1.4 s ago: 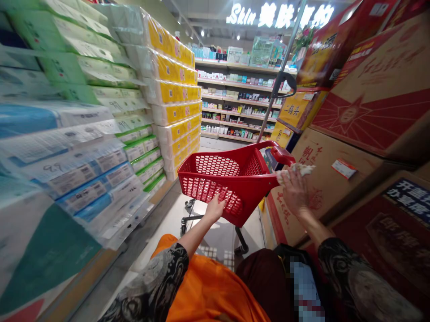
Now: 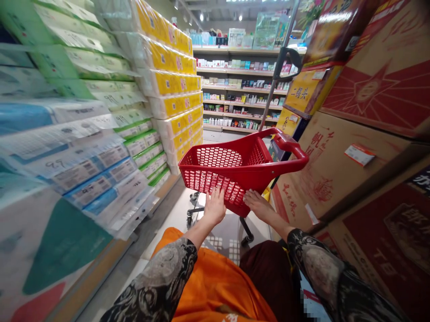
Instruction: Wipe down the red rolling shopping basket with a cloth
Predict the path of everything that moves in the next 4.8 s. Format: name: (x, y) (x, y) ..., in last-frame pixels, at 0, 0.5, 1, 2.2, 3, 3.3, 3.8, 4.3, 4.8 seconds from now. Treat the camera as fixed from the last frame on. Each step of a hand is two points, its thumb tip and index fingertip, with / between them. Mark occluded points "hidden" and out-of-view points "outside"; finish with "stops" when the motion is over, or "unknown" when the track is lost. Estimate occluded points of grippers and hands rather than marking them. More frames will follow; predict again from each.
small white cloth: (247, 194) (236, 188) (224, 178) (193, 177) (210, 181) (222, 182) (237, 177) (261, 168) (233, 168)
left hand: (223, 204)/(223, 189) (221, 203)/(221, 187) (213, 202)/(212, 185) (183, 204)/(182, 188) (202, 201)/(201, 185) (211, 204)/(210, 187) (225, 204)/(225, 187) (231, 204)/(233, 187) (222, 201)/(223, 186)
right hand: (250, 201)/(242, 198) (239, 198)/(232, 193) (225, 188)/(217, 183) (191, 186)/(186, 183) (213, 190)/(205, 185) (223, 192)/(217, 186) (237, 187)/(230, 181) (262, 178)/(256, 170) (235, 180)/(228, 172)

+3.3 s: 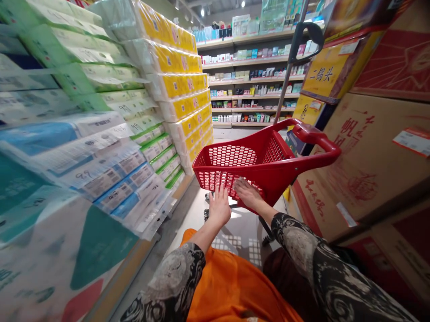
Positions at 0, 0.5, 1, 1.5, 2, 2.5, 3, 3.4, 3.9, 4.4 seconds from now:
small white cloth: (238, 182) (254, 177) (282, 166) (249, 168) (231, 188) (224, 169) (214, 174) (212, 183) (211, 186) (229, 179)
left hand: (228, 206)/(226, 188) (243, 206)/(242, 188) (250, 206)/(251, 188) (240, 203)/(240, 187) (230, 201)/(227, 185) (224, 199)/(223, 189) (207, 201)/(208, 187) (203, 201)/(204, 186) unknown
right hand: (239, 192)/(233, 187) (255, 187)/(246, 181) (284, 177)/(276, 168) (253, 180)/(244, 172) (236, 194)/(229, 187) (229, 181)/(219, 174) (218, 186)/(209, 180) (213, 191)/(204, 187) (212, 193)/(207, 190) (231, 191)/(224, 185)

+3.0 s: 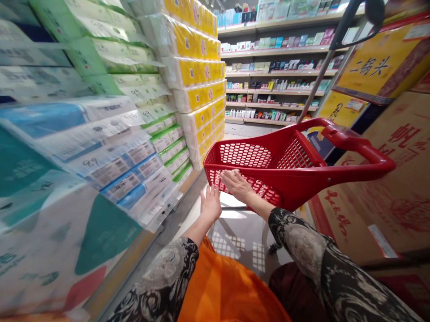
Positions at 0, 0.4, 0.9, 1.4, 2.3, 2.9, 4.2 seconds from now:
small white cloth: (226, 174) (223, 183) (221, 185) (242, 181) (291, 179) (346, 162) (281, 177)
right hand: (230, 188)/(220, 180) (223, 192)/(214, 186) (221, 194)/(216, 190) (243, 194)/(236, 187) (295, 191)/(284, 177) (349, 174)/(339, 157) (284, 181)/(274, 176)

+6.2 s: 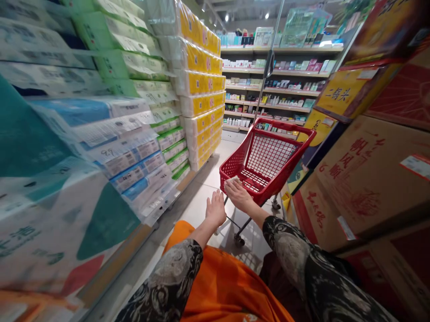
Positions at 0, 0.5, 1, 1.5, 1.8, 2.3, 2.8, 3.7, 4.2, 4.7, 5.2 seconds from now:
small white cloth: (231, 182) (223, 176) (233, 182) (240, 190) (244, 203) (245, 195) (263, 189) (265, 186) (266, 186) (270, 189) (280, 188)
left hand: (223, 212)/(222, 193) (214, 210)/(215, 192) (219, 212)/(220, 193) (229, 216)/(232, 196) (231, 218)/(234, 199) (227, 204)/(230, 185) (239, 192)/(245, 183) (244, 201)/(248, 185) (242, 200)/(245, 184) (243, 206)/(248, 189) (242, 204)/(247, 188)
right hand: (229, 196)/(223, 189) (219, 189)/(213, 183) (231, 198)/(223, 191) (243, 204)/(234, 196) (243, 214)/(237, 209) (244, 207)/(235, 200) (265, 198)/(259, 190) (265, 190)/(262, 184) (268, 191)/(264, 184) (270, 194)/(267, 186) (280, 194)/(277, 186)

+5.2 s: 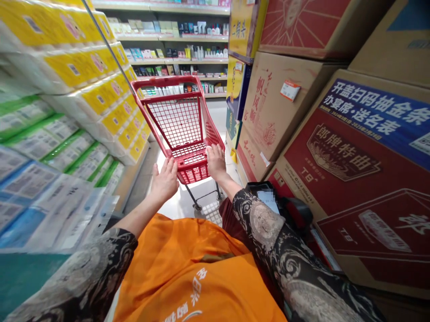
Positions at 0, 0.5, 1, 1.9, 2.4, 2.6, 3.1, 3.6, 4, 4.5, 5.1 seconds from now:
red rolling shopping basket: (181, 131) (181, 134) (182, 132) (173, 137) (166, 138) (165, 140) (164, 145) (170, 143) (172, 144) (167, 141) (169, 141)
small white cloth: (209, 149) (210, 148) (194, 157) (202, 158) (212, 146) (202, 144) (193, 144) (194, 141) (198, 148) (167, 149) (165, 145)
left hand: (177, 180)/(178, 162) (175, 179)/(178, 162) (180, 168)/(179, 174) (192, 160)/(190, 152) (179, 159)/(185, 146) (172, 158)/(177, 144) (163, 162)/(162, 144) (205, 145)/(206, 138) (195, 149)/(198, 145) (162, 151)/(164, 142) (165, 147)/(165, 140)
right hand: (210, 155)/(207, 148) (210, 154)/(208, 146) (194, 164)/(189, 157) (205, 166)/(200, 158) (214, 151)/(208, 142) (206, 150)/(201, 142) (196, 148)/(193, 142) (197, 156)/(195, 142) (218, 158)/(216, 145) (204, 163)/(204, 147) (206, 162)/(205, 146)

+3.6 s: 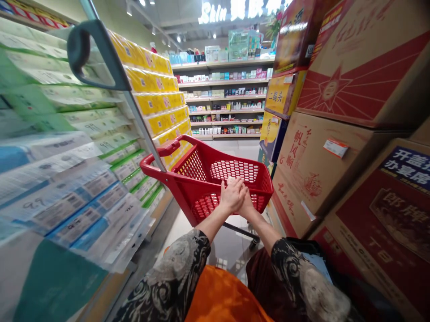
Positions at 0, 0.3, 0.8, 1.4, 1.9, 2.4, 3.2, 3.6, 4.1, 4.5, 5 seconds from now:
small white cloth: (232, 182) (235, 189) (209, 186) (208, 183) (217, 185) (205, 180) (241, 190) (223, 183) (237, 186) (239, 186) (244, 183)
left hand: (244, 188)/(244, 180) (233, 189)/(235, 186) (205, 187)/(207, 179) (208, 184)/(209, 178) (216, 186)/(218, 180) (205, 181)/(210, 177) (236, 189)/(240, 185) (217, 186)/(221, 176) (209, 192)/(209, 177) (211, 192)/(210, 178) (212, 194)/(213, 179)
right hand: (233, 196)/(232, 182) (253, 201)/(251, 186) (238, 204)/(240, 187) (241, 203)/(242, 186) (240, 203)/(240, 187) (246, 202)/(242, 187) (249, 202)/(245, 187) (232, 193)/(231, 177) (242, 191)/(238, 183) (240, 191)/(240, 182) (250, 192)/(247, 183)

